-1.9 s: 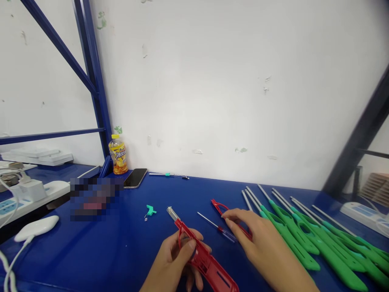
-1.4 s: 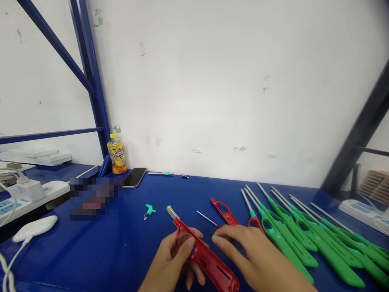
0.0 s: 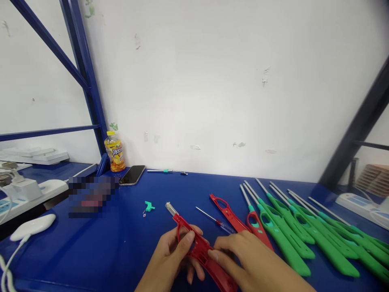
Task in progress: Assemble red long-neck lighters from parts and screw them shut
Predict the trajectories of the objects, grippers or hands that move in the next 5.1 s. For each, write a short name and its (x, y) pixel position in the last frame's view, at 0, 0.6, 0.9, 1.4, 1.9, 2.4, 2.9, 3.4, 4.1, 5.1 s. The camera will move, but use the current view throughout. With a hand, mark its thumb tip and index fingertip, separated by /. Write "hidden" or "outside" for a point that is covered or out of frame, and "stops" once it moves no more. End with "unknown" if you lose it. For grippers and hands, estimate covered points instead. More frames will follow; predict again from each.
red lighter casing half: (205, 255) (204, 257) (204, 257) (207, 247) (203, 249) (211, 245) (213, 245) (212, 247) (214, 242) (210, 248)
left hand: (196, 228)/(202, 234) (196, 230)/(203, 238) (197, 231)/(204, 237) (202, 246)/(202, 232) (198, 245)/(199, 231) (196, 236)/(202, 230) (192, 235)/(200, 234) (196, 237)/(204, 243) (199, 234)/(200, 247) (204, 239)/(207, 244)
right hand: (211, 249)/(218, 278) (213, 254)/(218, 280) (212, 250)/(219, 277) (216, 240)/(223, 264) (214, 250)/(217, 267) (223, 240)/(221, 258) (226, 241)/(224, 260) (226, 242)/(221, 258) (222, 238)/(223, 254) (213, 248)/(220, 262)

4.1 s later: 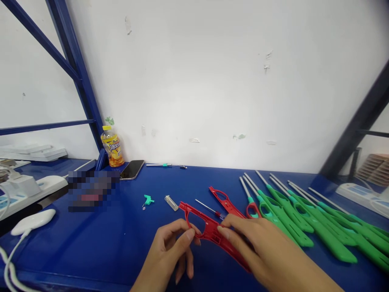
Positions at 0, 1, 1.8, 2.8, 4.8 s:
red lighter casing half: (214, 232) (210, 237) (210, 240) (206, 244) (209, 239)
left hand: (196, 226)/(199, 238) (202, 230)/(205, 235) (203, 235)/(204, 239) (199, 230)/(197, 235) unknown
right hand: (220, 228)/(221, 243) (211, 238)/(218, 251) (209, 241)/(218, 257) (213, 274)/(209, 252) unknown

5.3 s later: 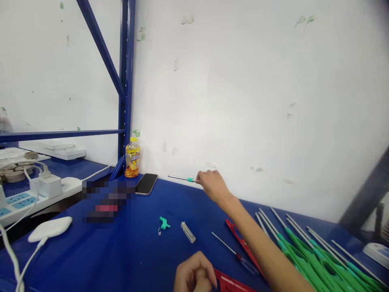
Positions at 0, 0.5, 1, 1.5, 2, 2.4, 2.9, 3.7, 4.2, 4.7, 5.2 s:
red lighter casing half: (224, 283) (224, 283) (224, 283) (224, 283) (224, 283) (225, 287) outside stops
metal lighter neck with teal collar and wires: (190, 179) (245, 271) (238, 278) (233, 276) (228, 269) (200, 250) (202, 261) (188, 284) stops
right hand: (196, 186)/(197, 177) (249, 268)/(246, 275) (244, 277)/(242, 284) (244, 278)/(239, 277) (235, 276)/(229, 258) outside/(236, 282) outside outside outside stops

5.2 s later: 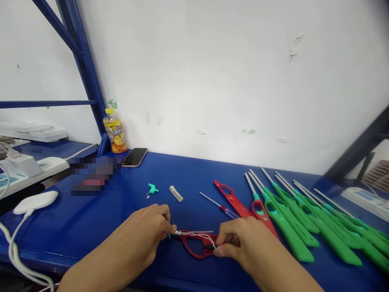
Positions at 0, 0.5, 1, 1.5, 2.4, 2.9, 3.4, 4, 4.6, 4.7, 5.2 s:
metal lighter neck with teal collar and wires: (170, 234) (172, 233) (171, 231) (174, 232) (173, 232) (172, 226) stops
teal plastic trigger: (153, 189) (153, 189) (153, 189) (153, 189) (153, 189) (154, 189) (162, 191) (195, 241) (202, 243) stops
left hand: (158, 230)/(169, 245) (165, 229)/(171, 246) (169, 230)/(182, 239) (170, 226)/(180, 238) (170, 225)/(178, 244) (152, 192)/(159, 180) (163, 193)/(167, 187) (185, 231)/(194, 239) (189, 234)/(197, 245) (187, 234)/(195, 244) (189, 229)/(197, 238)

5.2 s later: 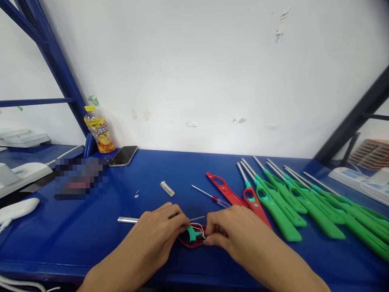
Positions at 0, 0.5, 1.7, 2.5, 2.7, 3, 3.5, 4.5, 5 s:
left hand: (179, 223)/(188, 232) (182, 223)/(190, 233) (170, 224)/(194, 228) (179, 226)/(194, 232) (188, 235)/(196, 232) (186, 233)/(193, 235) (185, 234)/(193, 238) stops
right hand: (208, 240)/(208, 245) (208, 237)/(207, 241) (210, 237)/(211, 241) (208, 239)/(211, 241) (210, 238)/(212, 242) (209, 237)/(211, 244) (208, 238)/(211, 245) (211, 239)/(210, 245) (216, 230)/(214, 246)

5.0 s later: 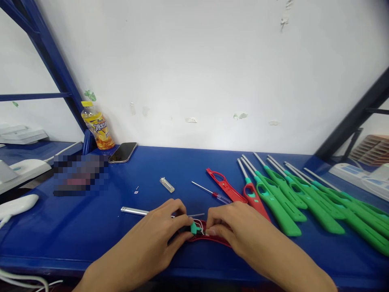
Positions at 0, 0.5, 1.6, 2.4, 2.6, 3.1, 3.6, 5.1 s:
small clear gas reservoir: (167, 185) (167, 185) (167, 185) (167, 185) (167, 185) (166, 191) (167, 194) (203, 181)
left hand: (188, 232)/(195, 234) (187, 231)/(195, 234) (187, 231)/(193, 236) (160, 195)/(169, 192) (150, 184)/(158, 183) (159, 195)/(174, 191) (165, 193)/(171, 195) (144, 188)/(142, 195)
right hand: (216, 226)/(214, 241) (215, 228)/(216, 241) (214, 227)/(215, 240) (225, 184)/(222, 188) (221, 182)/(218, 187) (213, 186)/(208, 192) (198, 194)/(194, 196) (208, 184)/(202, 181)

